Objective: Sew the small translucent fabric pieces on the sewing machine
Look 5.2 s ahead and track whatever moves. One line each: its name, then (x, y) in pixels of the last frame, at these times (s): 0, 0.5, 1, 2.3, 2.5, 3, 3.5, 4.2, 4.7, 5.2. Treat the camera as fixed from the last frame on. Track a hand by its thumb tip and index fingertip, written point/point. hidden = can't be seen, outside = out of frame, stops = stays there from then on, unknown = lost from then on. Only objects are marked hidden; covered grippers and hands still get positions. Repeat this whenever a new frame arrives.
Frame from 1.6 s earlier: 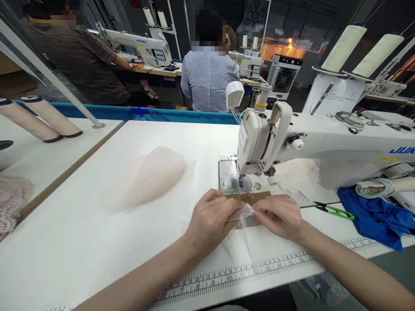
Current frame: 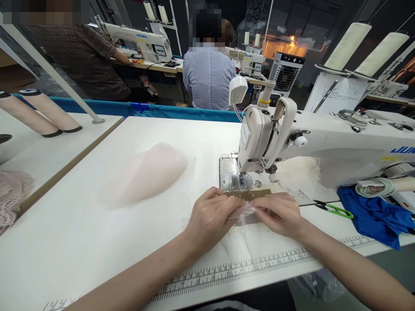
translucent pale pink fabric piece: (245, 218) (246, 216) (245, 219) (246, 221) (246, 221) (247, 221) (247, 220) (246, 220) (243, 222) (227, 235)
left hand: (244, 207)/(245, 208) (245, 208)/(250, 202) (246, 210)/(251, 203) (246, 207)/(246, 202) (245, 209)/(249, 206) (248, 213)/(251, 210) (249, 212)/(243, 211) (245, 209)/(244, 210) (241, 204)/(242, 205) (222, 192)/(225, 189)
right hand: (257, 206)/(252, 208) (258, 208)/(253, 210) (255, 220)/(255, 224) (254, 226)/(254, 227) (257, 228)/(254, 227) (264, 216)/(263, 221) (258, 213)/(258, 215) (257, 212)/(249, 215) (255, 218)/(248, 223) (243, 203)/(229, 208)

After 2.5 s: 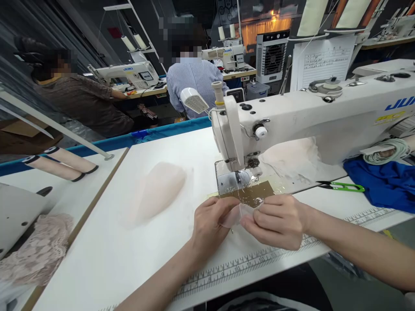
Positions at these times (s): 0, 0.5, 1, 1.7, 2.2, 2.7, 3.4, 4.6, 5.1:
translucent pale pink fabric piece: (239, 219) (237, 220) (240, 218) (239, 219) (233, 222) (204, 241) (156, 224) hidden (167, 141)
left hand: (238, 208)/(240, 205) (241, 211)/(242, 208) (242, 210)/(237, 210) (236, 208)/(237, 209) (230, 205)/(232, 206) (194, 203)/(202, 197) (134, 177)/(145, 182) unknown
right hand: (248, 224)/(247, 224) (252, 213)/(253, 217) (249, 209)/(247, 212) (249, 209)/(237, 214) (243, 216)/(235, 222) (204, 211)/(191, 219) (117, 196)/(110, 202) unknown

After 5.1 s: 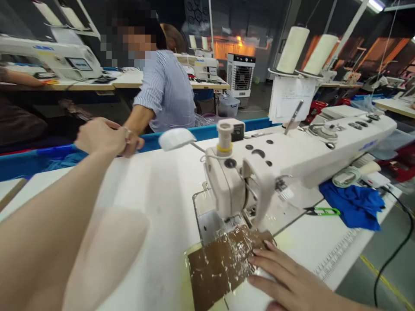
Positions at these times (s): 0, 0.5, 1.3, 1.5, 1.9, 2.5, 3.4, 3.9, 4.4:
translucent pale pink fabric piece: hidden hidden (300, 208) (333, 256) outside outside (246, 276) (243, 280) (244, 287)
left hand: (130, 128)/(122, 131) (160, 239)/(147, 247) (298, 213)/(285, 186) (321, 239)/(315, 222) outside/(266, 278) (255, 310)/(256, 303) (234, 257)/(236, 250) (233, 264)/(236, 264) (237, 268)/(238, 268)
right hand: outside/(251, 279) (294, 233)/(278, 231) (311, 212)/(306, 215) (341, 256)/(336, 263) (305, 288)/outside (284, 310)/outside (246, 253)/(245, 257) (248, 262)/(242, 257) (249, 266)/(245, 266)

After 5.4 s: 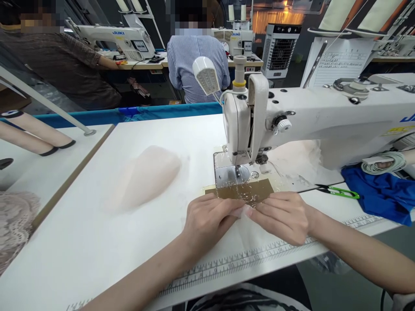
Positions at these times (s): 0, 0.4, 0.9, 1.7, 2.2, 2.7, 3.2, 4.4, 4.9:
translucent pale pink fabric piece: (244, 218) (244, 210) (248, 206) (247, 200) (247, 197) (246, 196) (245, 194) (247, 187) (245, 186)
left hand: (242, 209)/(244, 207) (235, 201)/(235, 190) (239, 207)/(243, 202) (238, 196)/(246, 187) (240, 195)/(245, 186) (240, 193)/(245, 184) (241, 192)/(244, 180) (240, 187)/(242, 184) (241, 187)/(240, 198)
right hand: (255, 215)/(252, 216) (244, 192)/(242, 196) (243, 187)/(237, 187) (248, 188)/(245, 178) (248, 187)/(246, 178) (248, 186)/(245, 178) (249, 183)/(246, 176) (258, 187)/(251, 190) (256, 184)/(248, 187)

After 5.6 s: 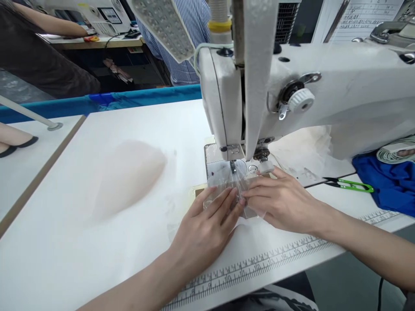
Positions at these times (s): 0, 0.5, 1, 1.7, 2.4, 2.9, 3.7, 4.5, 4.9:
translucent pale pink fabric piece: (236, 187) (240, 185) (237, 178) (237, 180) (238, 181) (238, 179) (234, 175) (233, 171) (232, 170)
left hand: (235, 217)/(246, 203) (233, 203)/(244, 190) (231, 192)/(241, 179) (227, 202)/(241, 191) (237, 189)/(238, 185) (232, 201)/(243, 187) (227, 192)/(240, 180) (226, 187)/(238, 178) (226, 184)/(235, 175)
right hand: (257, 200)/(253, 208) (252, 189)/(247, 196) (247, 182)/(243, 185) (247, 190)/(243, 194) (244, 183)/(242, 184) (250, 189)/(244, 194) (251, 182)/(242, 187) (249, 180)/(240, 182) (248, 178)/(239, 180)

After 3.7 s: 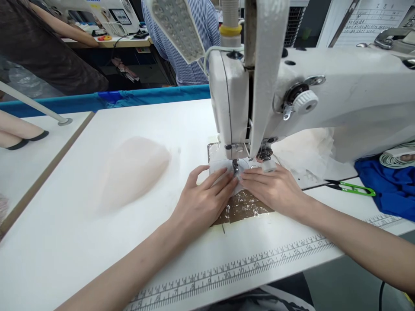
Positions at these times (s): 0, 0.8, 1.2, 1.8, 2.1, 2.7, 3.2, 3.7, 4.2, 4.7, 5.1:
translucent pale pink fabric piece: (237, 174) (235, 169) (235, 169) (235, 169) (236, 168) (238, 186) (238, 190) (241, 188) (241, 187) (240, 183) (239, 180)
left hand: (229, 189)/(242, 179) (228, 184)/(240, 177) (229, 182)/(238, 174) (229, 180)/(237, 172) unknown
right hand: (253, 181)/(243, 185) (251, 180)/(242, 181) (250, 177)/(241, 179) (250, 177)/(241, 177) (250, 177)/(240, 177) (258, 174)/(244, 177) (255, 183)/(242, 183) (249, 181)/(244, 177) (248, 181)/(245, 178) (248, 189)/(246, 188) (251, 192)/(244, 192)

